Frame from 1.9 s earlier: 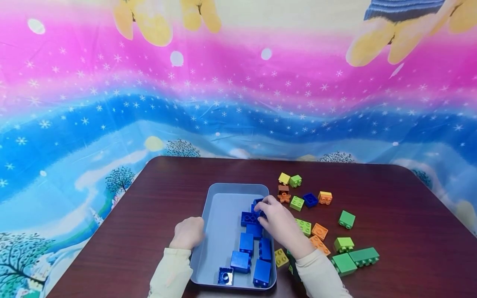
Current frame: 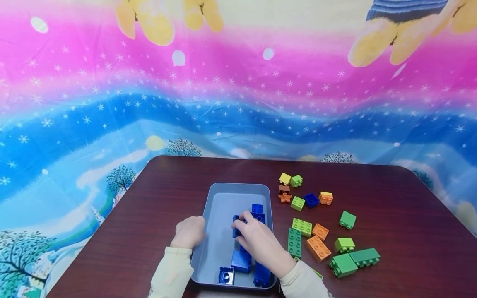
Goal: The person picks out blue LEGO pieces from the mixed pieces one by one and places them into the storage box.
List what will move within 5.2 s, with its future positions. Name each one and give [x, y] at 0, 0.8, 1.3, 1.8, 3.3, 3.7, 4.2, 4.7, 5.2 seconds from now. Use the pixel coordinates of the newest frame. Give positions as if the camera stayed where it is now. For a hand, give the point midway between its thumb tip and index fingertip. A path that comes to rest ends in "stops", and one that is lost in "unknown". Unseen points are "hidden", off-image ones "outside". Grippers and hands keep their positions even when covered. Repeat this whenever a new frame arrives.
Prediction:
dark blue rectangular LEGO brick: [238, 225] [233, 230] [230, 234] [230, 238] [234, 240] stops
right hand: [235, 235] [230, 240] [227, 244] [226, 248] [255, 226] [271, 220] [280, 217] [284, 215] [288, 213]

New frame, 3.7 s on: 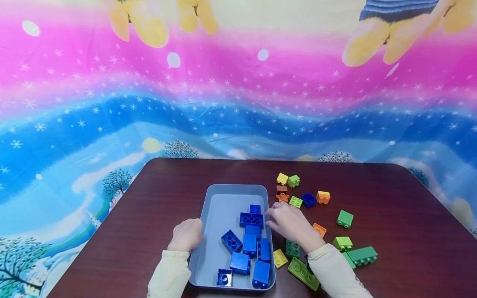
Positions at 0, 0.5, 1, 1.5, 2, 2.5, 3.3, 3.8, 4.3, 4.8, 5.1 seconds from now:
right hand: [269, 221] [277, 218] [281, 216] [285, 214] [289, 210] [293, 209] [305, 204] stops

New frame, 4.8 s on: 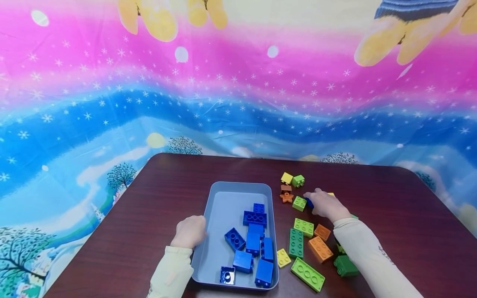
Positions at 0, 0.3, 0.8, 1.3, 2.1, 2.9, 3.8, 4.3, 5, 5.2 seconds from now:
dark blue square LEGO brick: [311, 202] [311, 203] [312, 207] [312, 209] [310, 208] [307, 207] [304, 207] [301, 207] [296, 206] [294, 206]
right hand: [311, 206] [311, 207] [314, 212] [316, 210] [313, 210] [309, 210] [306, 210] [303, 210] [298, 209] [298, 208]

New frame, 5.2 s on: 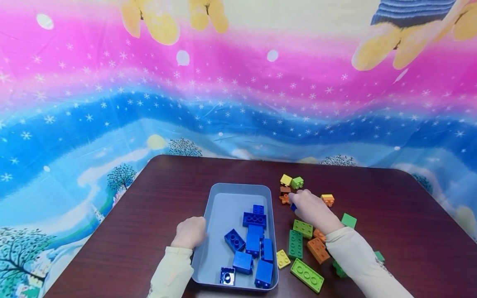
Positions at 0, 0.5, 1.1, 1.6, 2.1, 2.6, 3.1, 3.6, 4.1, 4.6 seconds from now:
dark blue square LEGO brick: [294, 206] [290, 206] [286, 207] [282, 207] [280, 208] [274, 209] [269, 211] [261, 214] [251, 216] [240, 217]
right hand: [297, 209] [294, 207] [290, 207] [286, 208] [283, 208] [276, 209] [271, 210] [263, 212] [252, 214] [239, 218]

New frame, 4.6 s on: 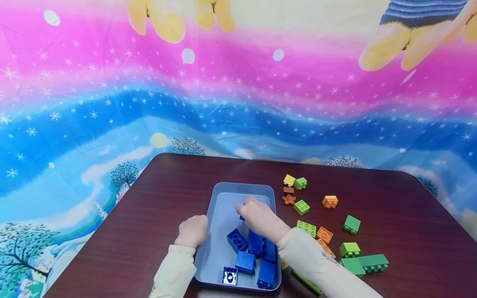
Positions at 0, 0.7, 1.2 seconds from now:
dark blue square LEGO brick: [243, 217] [233, 219] hidden
right hand: [243, 218] [231, 219] [230, 223]

